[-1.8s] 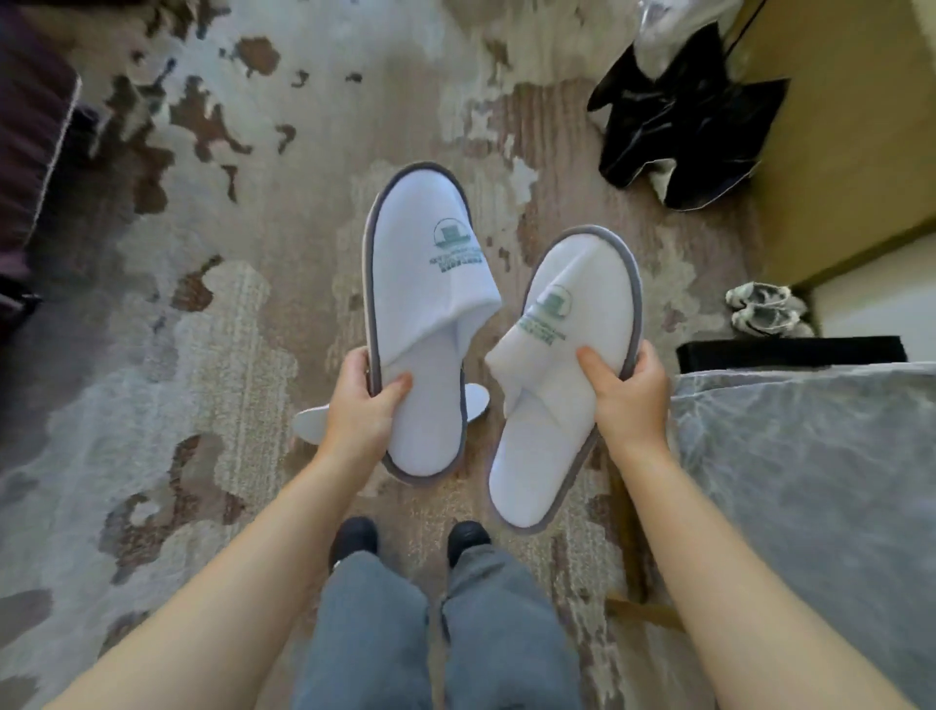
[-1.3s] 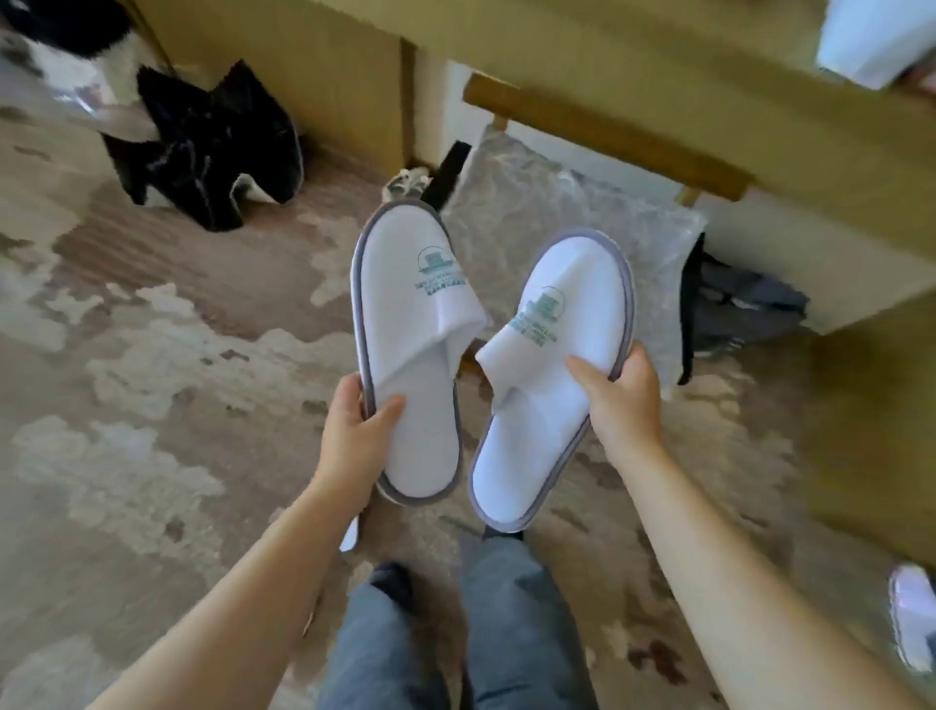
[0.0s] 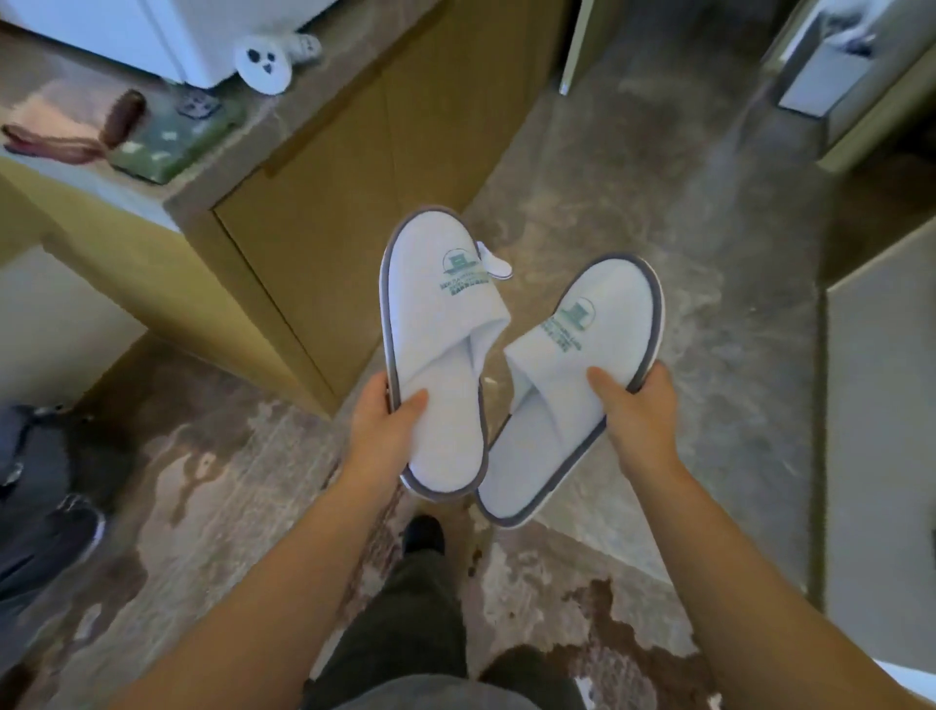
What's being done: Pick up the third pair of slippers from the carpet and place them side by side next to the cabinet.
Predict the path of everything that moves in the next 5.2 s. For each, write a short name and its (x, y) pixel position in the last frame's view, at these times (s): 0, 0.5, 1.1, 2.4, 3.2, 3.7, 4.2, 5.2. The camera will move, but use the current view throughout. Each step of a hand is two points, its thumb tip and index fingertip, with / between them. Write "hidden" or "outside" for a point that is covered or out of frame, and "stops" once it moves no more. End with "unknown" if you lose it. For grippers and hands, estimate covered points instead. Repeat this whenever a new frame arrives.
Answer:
white slipper with gray trim: (439, 351) (545, 150) (590, 69) (514, 199) (506, 222) (501, 228) stops
white slipper with gray trim: (572, 386) (633, 211) (655, 97) (534, 201) stops
left hand: (422, 384)/(415, 370) (528, 169)/(522, 164) (585, 73)/(574, 83) (514, 208)/(512, 207) (513, 234)/(495, 233) (520, 265)/(496, 255) (517, 270)/(496, 258) (525, 251)/(505, 240)
right hand: (589, 368)/(613, 362) (651, 177)/(668, 175) (667, 64)/(675, 61) (537, 184)/(539, 182) (514, 224)/(512, 220) (514, 245)/(508, 223) (514, 251)/(504, 230) (515, 235)/(511, 219)

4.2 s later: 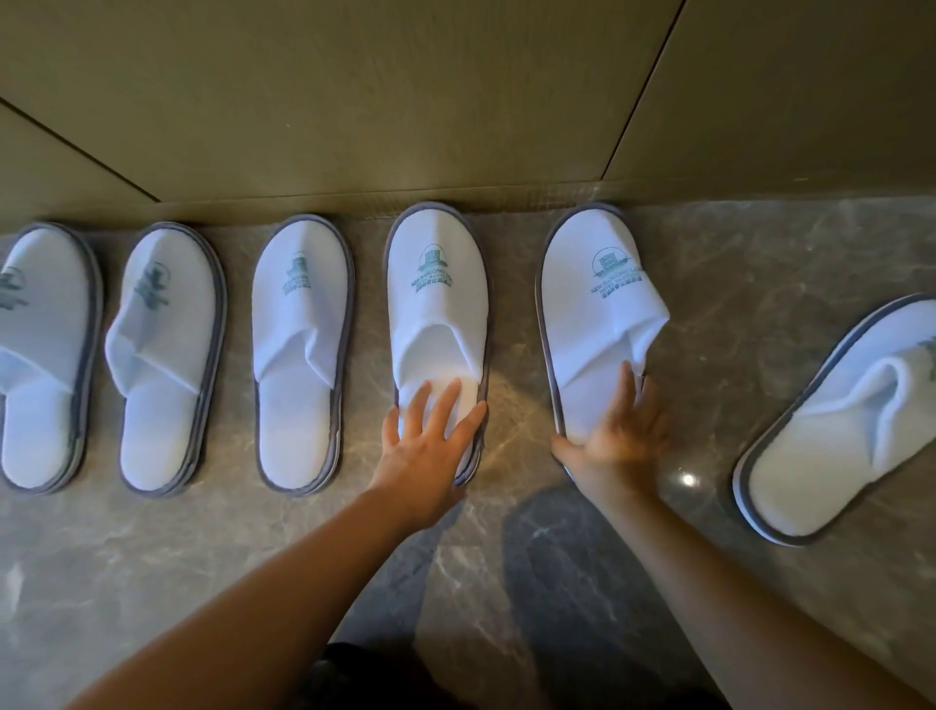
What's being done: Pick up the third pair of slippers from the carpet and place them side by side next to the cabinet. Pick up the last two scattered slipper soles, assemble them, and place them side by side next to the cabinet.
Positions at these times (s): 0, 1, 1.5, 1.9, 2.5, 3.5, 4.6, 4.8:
white slipper with gray trim: (600, 340) (585, 348) (581, 342) (580, 341) (579, 343) (590, 332) stops
white slipper with gray trim: (851, 417) (851, 417) (872, 411) (778, 350) (767, 338) outside outside hidden
left hand: (472, 485)/(476, 392) (543, 494)/(549, 394) (610, 493)/(624, 400) (609, 490)/(621, 400) (616, 488)/(623, 400) (684, 430)/(648, 368) unknown
right hand: (554, 437)/(623, 364) (612, 415)/(682, 368) (715, 451)/(845, 439) (712, 465)/(771, 392) (702, 449)/(750, 378) (822, 395)/(808, 376) unknown

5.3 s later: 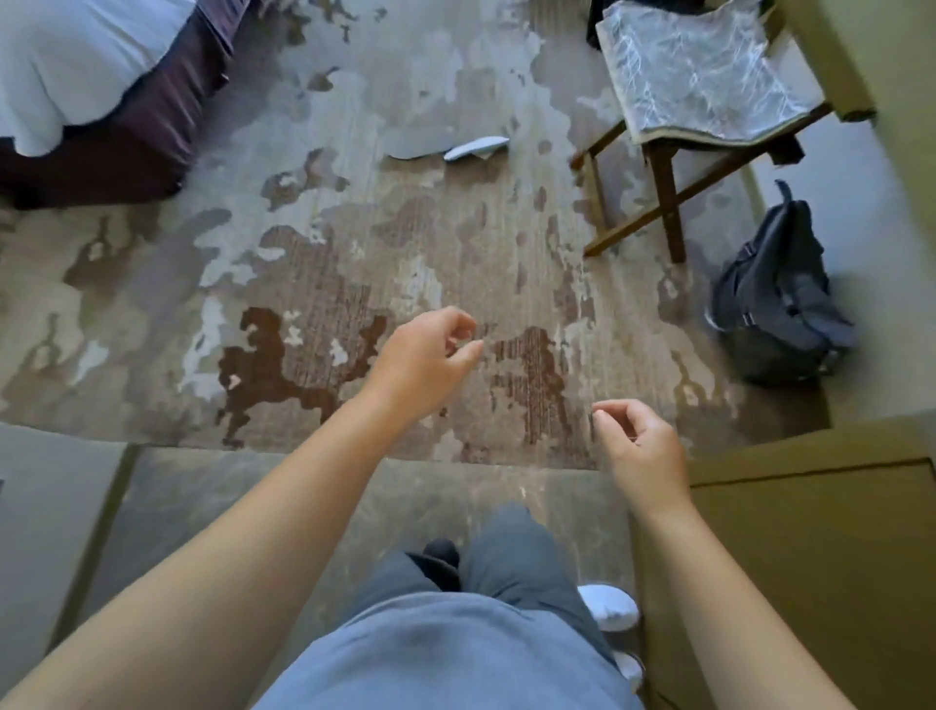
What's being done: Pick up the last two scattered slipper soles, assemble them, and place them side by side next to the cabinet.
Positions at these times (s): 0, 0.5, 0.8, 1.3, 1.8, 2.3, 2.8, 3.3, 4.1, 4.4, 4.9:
white slipper with cream trim: (418, 142) (418, 142) (418, 142) (418, 142) (418, 142) (413, 147) (431, 139) outside outside outside (422, 35)
white slipper with cream trim: (475, 148) (475, 148) (475, 148) (475, 148) (475, 148) (477, 153) (475, 130) outside outside outside (349, 43)
left hand: (479, 332)/(474, 316) (451, 101)/(444, 105) (431, 41)/(425, 47) outside (429, 32)/(424, 35) (439, 141)/(437, 131) (441, 123)/(440, 121) outside outside outside (432, 13)/(441, 18)
right hand: (594, 408)/(587, 406) (542, 84)/(537, 86) outside outside (481, 34)/(483, 38) (487, 146)/(506, 144) (479, 122)/(488, 119) outside outside outside (344, 17)/outside

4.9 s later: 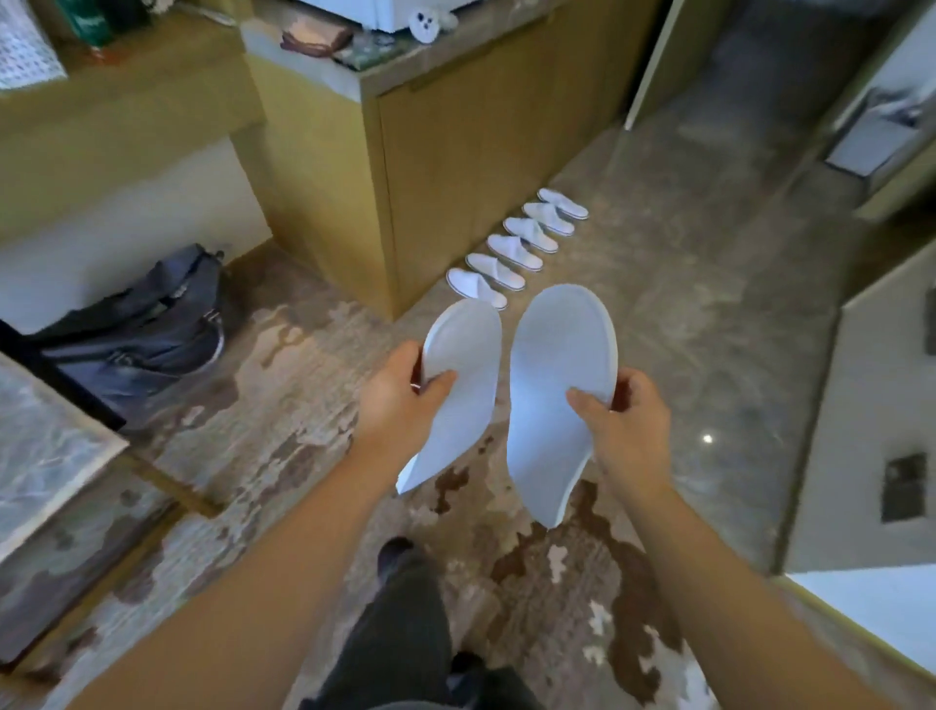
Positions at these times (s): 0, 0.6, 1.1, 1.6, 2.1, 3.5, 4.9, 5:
white slipper with cream trim: (455, 392) (605, 147) (699, 79) (697, 27) (679, 11) (603, 153) (606, 158) (601, 169)
white slipper with cream trim: (559, 401) (662, 186) (739, 112) (730, 51) (696, 35) (617, 178) (620, 170) (620, 170)
left hand: (447, 366)/(432, 369) (603, 140)/(595, 136) (698, 70)/(690, 69) (691, 23)/(688, 19) (668, 16)/(671, 9) (597, 144)/(596, 145) (607, 175)/(600, 174) (601, 182)/(591, 182)
right hand: (568, 384)/(593, 382) (676, 155)/(697, 143) (755, 81)/(770, 73) (742, 22)/(752, 16) (707, 13)/(711, 10) (614, 155)/(615, 152) (611, 170)/(610, 166) (608, 177)/(606, 175)

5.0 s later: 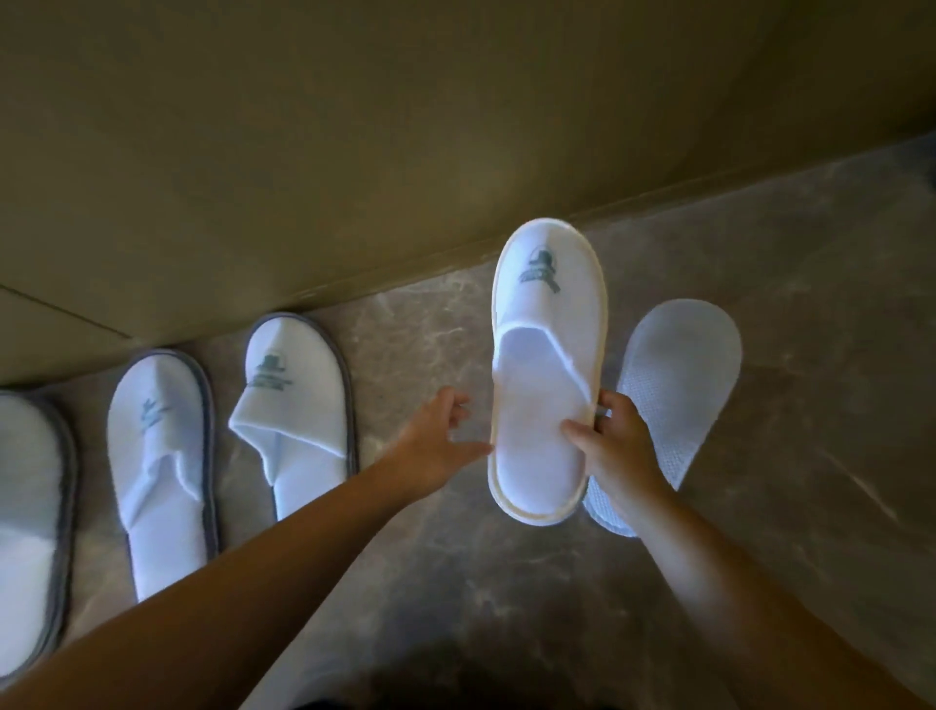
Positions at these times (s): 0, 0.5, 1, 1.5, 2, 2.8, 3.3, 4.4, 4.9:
white slipper with cream trim: (546, 370) (500, 381) (576, 344) (586, 342) (586, 342) (586, 342) (586, 342) (446, 410) (436, 392)
white slipper with cream trim: (668, 407) (668, 407) (668, 407) (668, 407) (729, 361) (697, 337) (615, 363) (584, 340) (566, 348)
left hand: (491, 441)/(474, 396) (436, 467)/(422, 389) (446, 469)/(425, 392) (566, 425)/(555, 376) (699, 398)/(663, 360) (717, 355)/(674, 329) (577, 374)/(588, 367) (493, 545)/(457, 443) (496, 511)/(448, 429)
right hand: (561, 425)/(566, 403) (483, 459)/(545, 388) (555, 425)/(608, 370) (726, 462)/(780, 432) (733, 401)/(756, 380) (718, 385)/(745, 361) (617, 403)/(648, 361) (559, 440)/(601, 365) (545, 448)/(582, 373)

